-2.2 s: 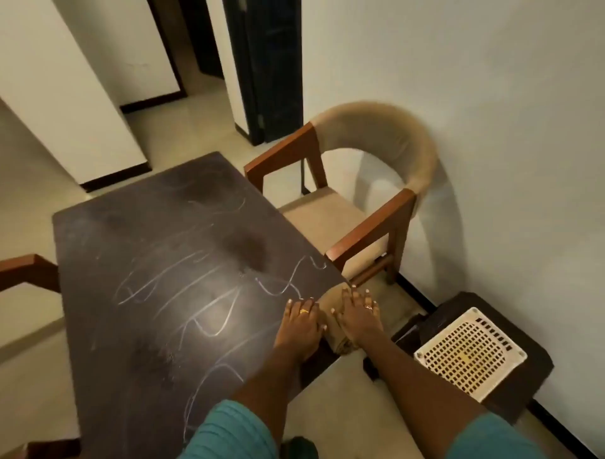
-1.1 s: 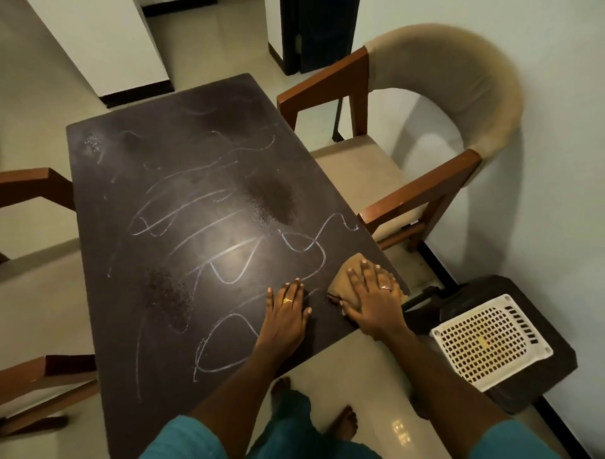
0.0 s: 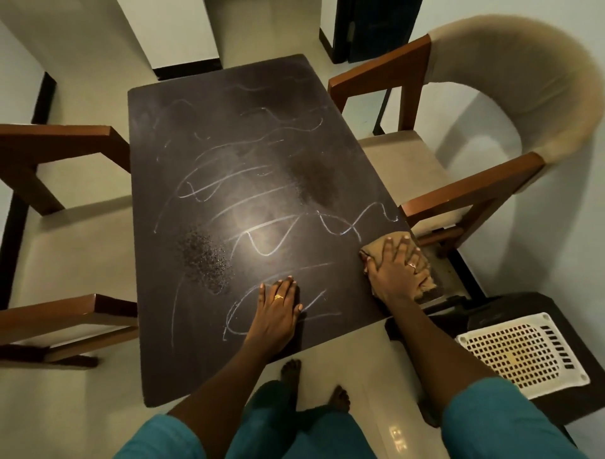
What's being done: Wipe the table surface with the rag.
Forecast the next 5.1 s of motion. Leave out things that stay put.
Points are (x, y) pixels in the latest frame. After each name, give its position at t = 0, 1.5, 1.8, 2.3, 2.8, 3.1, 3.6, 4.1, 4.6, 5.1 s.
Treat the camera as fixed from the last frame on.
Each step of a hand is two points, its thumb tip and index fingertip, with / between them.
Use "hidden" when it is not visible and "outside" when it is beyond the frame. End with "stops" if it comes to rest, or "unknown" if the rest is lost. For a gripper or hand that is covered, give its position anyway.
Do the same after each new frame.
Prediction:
tan cloth rag: (397, 263) (338, 279) (408, 273) (354, 297) (379, 293) (416, 281) (355, 294) (250, 338) (313, 301) (262, 298)
left hand: (301, 304)/(293, 276) (276, 339)/(264, 311) (274, 348)/(258, 317) (281, 363)/(257, 334) (305, 350)/(279, 317) (301, 351)/(279, 321) (217, 374)/(199, 357) (192, 386)/(170, 371) (184, 382)/(163, 368) (150, 387)/(132, 373)
right hand: (370, 259)/(392, 238) (316, 295)/(320, 264) (387, 277)/(400, 250) (323, 302)/(343, 276) (357, 310)/(365, 273) (392, 284)/(407, 256) (322, 298)/(343, 275) (226, 362)/(232, 319) (286, 308)/(307, 277) (230, 308)/(252, 277)

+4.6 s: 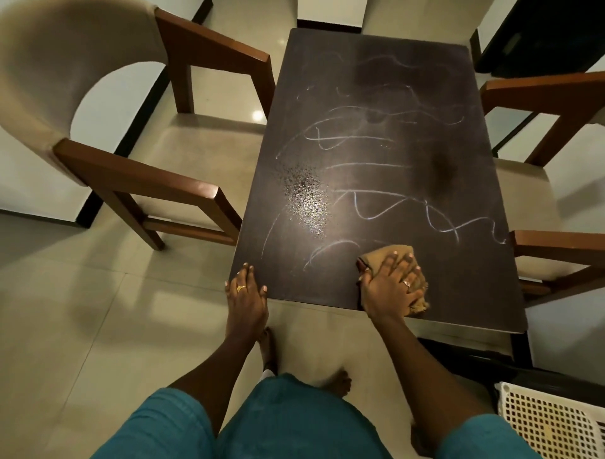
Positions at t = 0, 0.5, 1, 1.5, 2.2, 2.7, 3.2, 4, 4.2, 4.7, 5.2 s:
tan cloth rag: (393, 276) (349, 252) (265, 241) (260, 251) (270, 195) (263, 240) (352, 240) (302, 240) (264, 257) (342, 277) (461, 301)
left hand: (262, 287)/(249, 268) (235, 277)/(224, 260) (221, 284)/(214, 270) (235, 274)/(236, 262) (231, 248)/(231, 232) (225, 248)/(225, 240) (250, 247)/(240, 233) (227, 265)/(222, 250) (226, 267)/(219, 250) (292, 286)/(278, 260) (358, 307)/(340, 272)
right hand: (367, 271)/(395, 254) (319, 247)/(346, 232) (238, 248)/(252, 219) (239, 276)/(249, 259) (248, 205)/(257, 182) (236, 259)/(241, 245) (329, 246)/(341, 234) (273, 249)/(289, 239) (234, 273)/(245, 261) (316, 294)/(327, 286) (431, 301)/(452, 289)

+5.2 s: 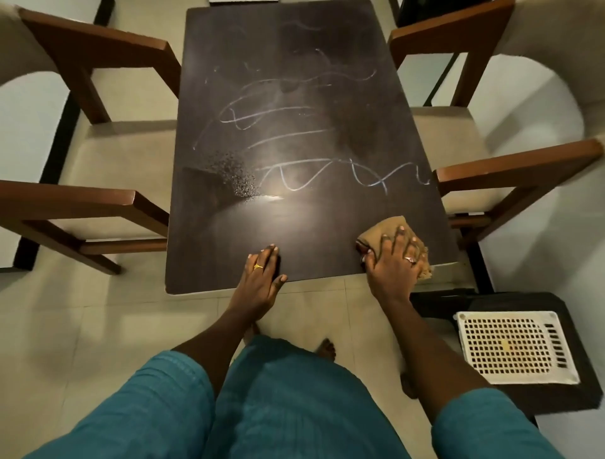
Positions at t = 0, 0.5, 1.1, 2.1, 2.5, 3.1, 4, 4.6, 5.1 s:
tan cloth rag: (395, 246) (324, 248) (417, 224) (413, 167) (416, 197) (345, 171) (390, 156) (280, 173) (332, 162)
left hand: (289, 275)/(274, 247) (289, 269)/(276, 244) (323, 244)/(314, 222) (336, 236)/(321, 220) (329, 237)/(319, 218) (288, 225)/(283, 213) (252, 217)/(245, 205) (242, 229)/(236, 219) (227, 216)/(223, 206)
right hand: (368, 253)/(386, 237) (297, 262)/(304, 239) (391, 230)/(406, 207) (390, 162)/(407, 148) (389, 193)/(409, 178) (315, 170)/(333, 155) (367, 148)/(385, 136) (258, 185)/(262, 162) (311, 168)/(321, 147)

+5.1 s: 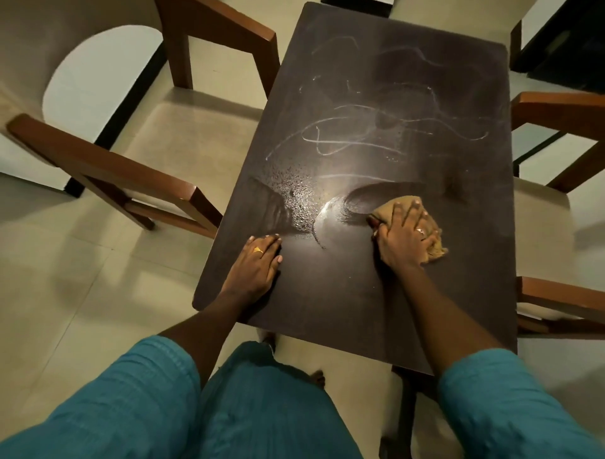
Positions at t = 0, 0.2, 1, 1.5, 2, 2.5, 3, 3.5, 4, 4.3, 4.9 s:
tan cloth rag: (407, 227) (381, 208) (375, 243) (422, 292) (323, 244) (267, 187) (276, 129) (281, 126) (313, 151) (359, 151) (289, 144)
left hand: (280, 256)/(277, 237) (259, 253)/(255, 236) (258, 270)/(252, 253) (264, 299)/(260, 277) (233, 250)/(226, 236) (231, 213)/(227, 199) (234, 176)/(236, 162) (235, 176)/(242, 164) (243, 176)/(247, 160) (241, 174)/(248, 164) (245, 170)/(244, 162)
right hand: (382, 226)/(401, 205) (352, 203)/(371, 186) (351, 251)/(363, 223) (389, 297)/(406, 269) (292, 259)/(302, 236) (243, 205)/(240, 181) (252, 135)/(258, 117) (257, 130)/(267, 111) (292, 156)/(303, 140) (336, 147)/(354, 135) (262, 148)/(272, 130)

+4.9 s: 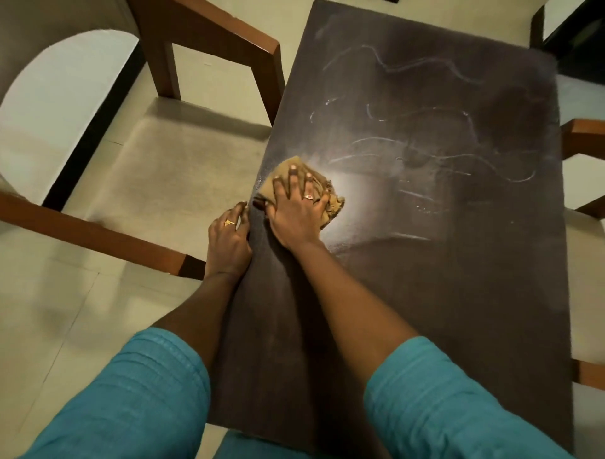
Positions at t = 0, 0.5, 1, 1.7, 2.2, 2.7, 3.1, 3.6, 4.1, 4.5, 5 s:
tan cloth rag: (299, 192) (397, 216) (434, 262) (316, 255) (377, 255) (261, 301) (277, 294) (458, 250) (550, 265) (414, 209) (528, 218)
left hand: (246, 229)/(244, 213) (244, 228)/(245, 208) (244, 226)/(245, 205) (239, 229)/(246, 212) (238, 227)/(247, 212) (226, 230)/(244, 210) (234, 229)/(241, 202) (320, 236)/(329, 212) (358, 245)/(368, 220) (363, 241)/(363, 211) (366, 241)/(364, 217)
right hand: (266, 199)/(278, 174) (368, 217)/(389, 194) (405, 243)/(435, 235) (288, 276)/(297, 253) (345, 256)/(361, 238) (230, 343)/(234, 312) (250, 332)/(257, 313) (425, 253)/(439, 236) (525, 246)/(536, 244) (383, 214)/(386, 200) (497, 209)/(517, 197)

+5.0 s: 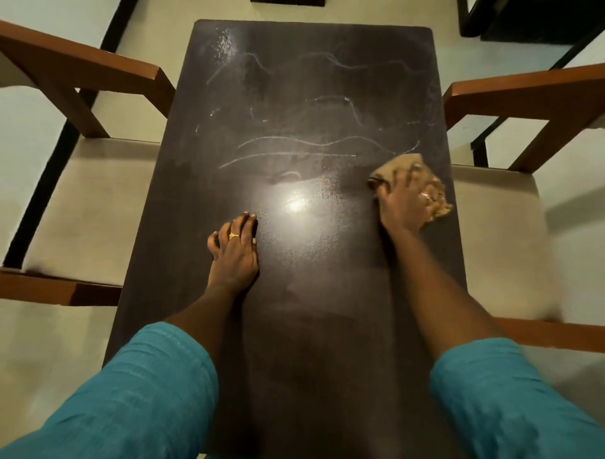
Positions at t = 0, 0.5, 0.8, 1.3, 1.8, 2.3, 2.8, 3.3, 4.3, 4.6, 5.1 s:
tan cloth rag: (411, 187) (426, 176) (350, 175) (410, 191) (358, 183) (283, 183) (395, 192) (322, 182) (173, 147) (261, 136) (189, 170)
left hand: (251, 239)/(251, 217) (250, 240)/(249, 218) (250, 238)/(249, 216) (249, 241)/(250, 220) (249, 238)/(249, 215) (250, 237)/(246, 220) (250, 238)/(248, 220) (244, 235)/(245, 214) (133, 220)/(142, 209) (140, 226)/(142, 209) (141, 227)/(143, 209)
right hand: (381, 185)/(400, 170) (394, 165)/(415, 152) (315, 180)/(329, 159) (384, 199)/(397, 178) (319, 184)/(345, 166) (257, 200)/(264, 177) (368, 206)/(381, 180) (290, 195)/(301, 171) (149, 167)/(156, 142) (237, 146)/(253, 125) (159, 189)/(177, 161)

